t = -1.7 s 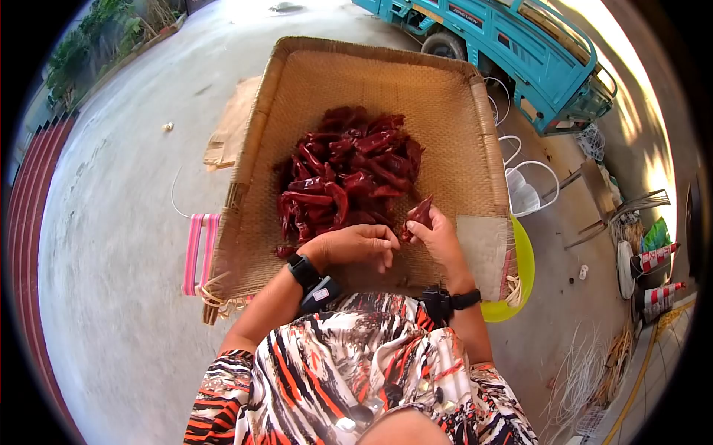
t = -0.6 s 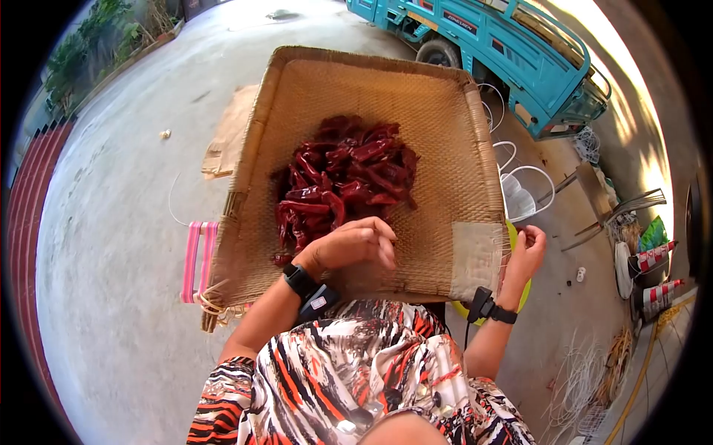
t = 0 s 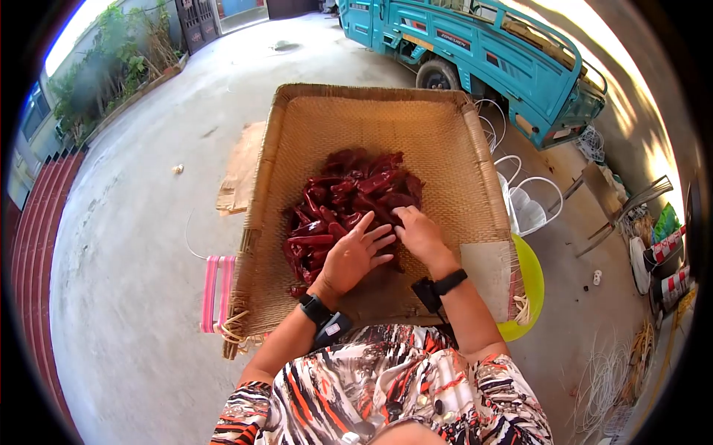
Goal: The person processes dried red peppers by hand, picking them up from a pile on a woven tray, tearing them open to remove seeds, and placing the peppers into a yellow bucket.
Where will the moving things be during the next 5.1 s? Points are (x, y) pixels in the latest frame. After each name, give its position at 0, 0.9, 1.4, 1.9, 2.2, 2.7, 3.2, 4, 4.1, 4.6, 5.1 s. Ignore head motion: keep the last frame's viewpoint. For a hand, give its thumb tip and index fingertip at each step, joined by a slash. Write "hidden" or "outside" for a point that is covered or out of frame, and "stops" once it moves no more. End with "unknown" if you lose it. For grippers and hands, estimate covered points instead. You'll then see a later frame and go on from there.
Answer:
dried red pepper: hidden (390, 241) (514, 219) hidden hidden hidden hidden hidden hidden hidden hidden
dried red pepper: hidden hidden hidden hidden (382, 239) (376, 246) (533, 230) hidden hidden hidden hidden
dried red pepper: hidden hidden hidden hidden hidden hidden hidden (387, 241) (386, 241) (401, 233) (535, 257)
left hand: (351, 228)/(376, 214) (375, 245)/(376, 244) (346, 231)/(341, 220) (357, 240)/(348, 218) (365, 239)/(364, 222) (359, 235)/(366, 240) (374, 255)/(380, 230) (375, 245)/(377, 230) (373, 243)/(375, 228) (357, 234)/(357, 223) (362, 243)/(359, 214)
right hand: (399, 228)/(397, 214) (401, 238)/(399, 231) (517, 223)/(523, 219) (505, 238)/(514, 227) (395, 249)/(399, 227) (391, 253)/(389, 243) (534, 243)/(524, 238) (399, 246)/(395, 239) (398, 247)/(394, 244) (418, 246)/(408, 251) (533, 257)/(525, 249)

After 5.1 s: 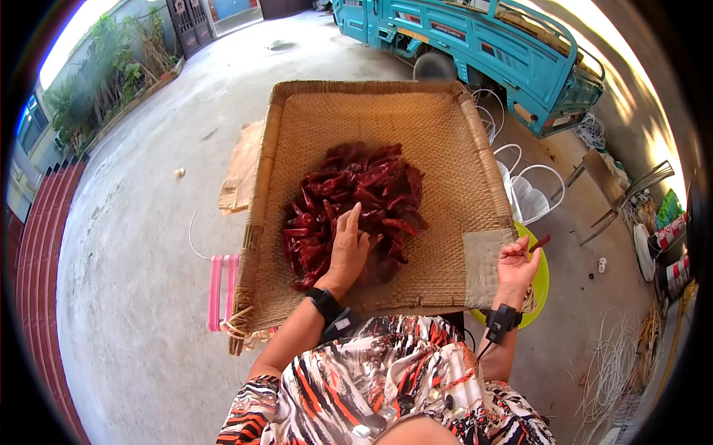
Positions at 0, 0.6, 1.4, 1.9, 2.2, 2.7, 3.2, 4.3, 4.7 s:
dried red pepper: hidden hidden (398, 239) (442, 226) (539, 229) hidden hidden hidden hidden
left hand: (364, 235)/(360, 206) (365, 238)/(367, 221) (390, 256)/(389, 246) (376, 240)/(374, 224) (363, 232)/(362, 209) (373, 236)/(370, 226) (384, 246)/(384, 244) (384, 246)/(377, 240) (379, 239)/(382, 230)
right hand: (536, 243)/(528, 236) (468, 230)/(462, 228) (399, 243)/(397, 240) (460, 224)/(456, 229) (545, 236)/(541, 235) (443, 236)/(444, 225) (407, 245)/(403, 241) (434, 236)/(429, 229) (393, 258)/(388, 251)

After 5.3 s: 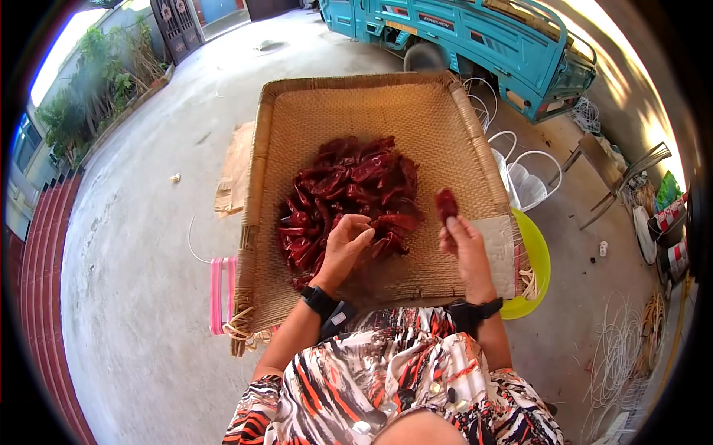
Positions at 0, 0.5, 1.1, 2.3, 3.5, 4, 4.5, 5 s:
dried red pepper: hidden hidden (384, 228) (385, 238) (396, 239) (393, 242) (536, 225) hidden
left hand: (373, 232)/(370, 221) (385, 255)/(383, 238) (373, 232)/(370, 229) (363, 221)/(378, 224) (378, 235)/(375, 234) (379, 234)/(378, 230) (383, 246)/(382, 234) (378, 242)/(378, 236)
right hand: (451, 220)/(447, 226) (525, 224)/(517, 220) (386, 248)/(385, 237) (393, 250)/(391, 239) (402, 249)/(402, 231) (410, 246)/(407, 242) (536, 221)/(529, 214) (402, 235)/(403, 220)

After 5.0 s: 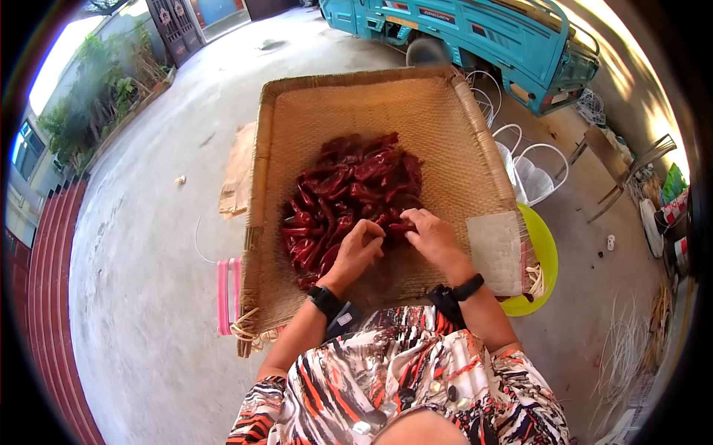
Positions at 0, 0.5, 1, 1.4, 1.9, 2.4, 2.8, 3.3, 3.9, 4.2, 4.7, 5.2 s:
dried red pepper: (399, 228) (399, 227) (433, 217) hidden hidden hidden hidden hidden hidden hidden hidden hidden
dried red pepper: hidden hidden hidden hidden (361, 217) (390, 236) (490, 214) hidden hidden hidden hidden hidden
left hand: (383, 240)/(382, 234) (391, 246)/(391, 246) (370, 227)/(368, 219) (350, 227)/(343, 213) (354, 220)/(349, 206) (377, 234)/(380, 232) (379, 234)/(377, 225) (380, 243)/(381, 235) (380, 242)/(380, 230) (384, 241)/(382, 229) (381, 234)/(387, 238) (368, 229)/(367, 221)
right hand: (407, 232)/(407, 217) (403, 225)/(399, 224) (449, 213)/(446, 210) (548, 223)/(538, 216) (428, 225)/(424, 218) (399, 244)/(393, 241) (501, 212)/(489, 209) (406, 240)/(411, 222) (407, 250)/(407, 233) (409, 248)/(407, 235) (402, 255)/(400, 247) (531, 215)/(523, 212)

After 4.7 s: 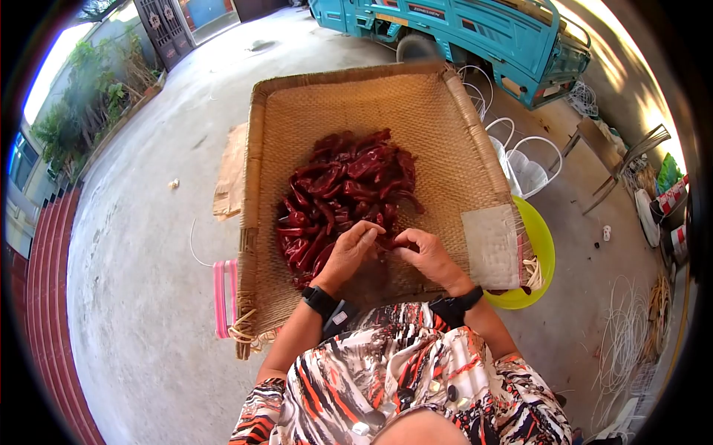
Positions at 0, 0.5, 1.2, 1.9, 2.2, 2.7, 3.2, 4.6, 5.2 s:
dried red pepper: hidden hidden (378, 226) (389, 233) (417, 208) hidden hidden hidden hidden
left hand: (376, 231)/(382, 234) (363, 226)/(361, 218) (367, 230)/(366, 222) (378, 238)/(382, 232) (366, 228)/(363, 221) (369, 235)/(359, 228) (377, 241)/(372, 233) (372, 256)/(381, 255) (370, 250)/(376, 246)
right hand: (398, 251)/(395, 244) (526, 208)/(518, 205) (385, 222)/(388, 215) (398, 226)/(393, 226) (431, 209)/(427, 207) (504, 208)/(499, 206) (385, 239)/(376, 223) (423, 223)/(416, 224) (382, 250)/(379, 245)

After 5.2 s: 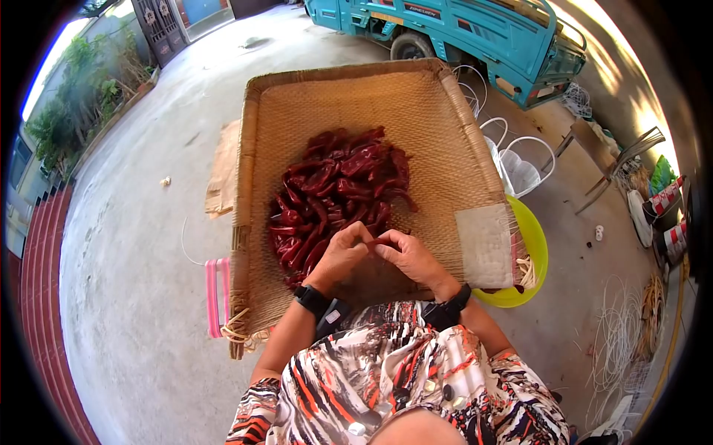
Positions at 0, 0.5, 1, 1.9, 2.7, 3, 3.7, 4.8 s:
dried red pepper: (378, 243) (492, 202) hidden hidden hidden hidden hidden hidden
dried red pepper: hidden hidden hidden (372, 226) (499, 187) hidden hidden hidden
dried red pepper: hidden hidden hidden hidden hidden hidden (385, 226) (516, 193)
left hand: (364, 248)/(370, 245) (350, 231)/(357, 226) (358, 232)/(364, 230) (369, 229)/(368, 222) (369, 237)/(366, 225) (366, 243)/(363, 232) (375, 239)/(375, 232) (378, 254)/(375, 237)
right hand: (376, 248)/(373, 244) (501, 203)/(491, 200) (404, 215)/(403, 211) (378, 232)/(370, 207) (502, 197)/(492, 194) (488, 203)/(477, 201) (405, 215)/(398, 219) (517, 207)/(508, 198)

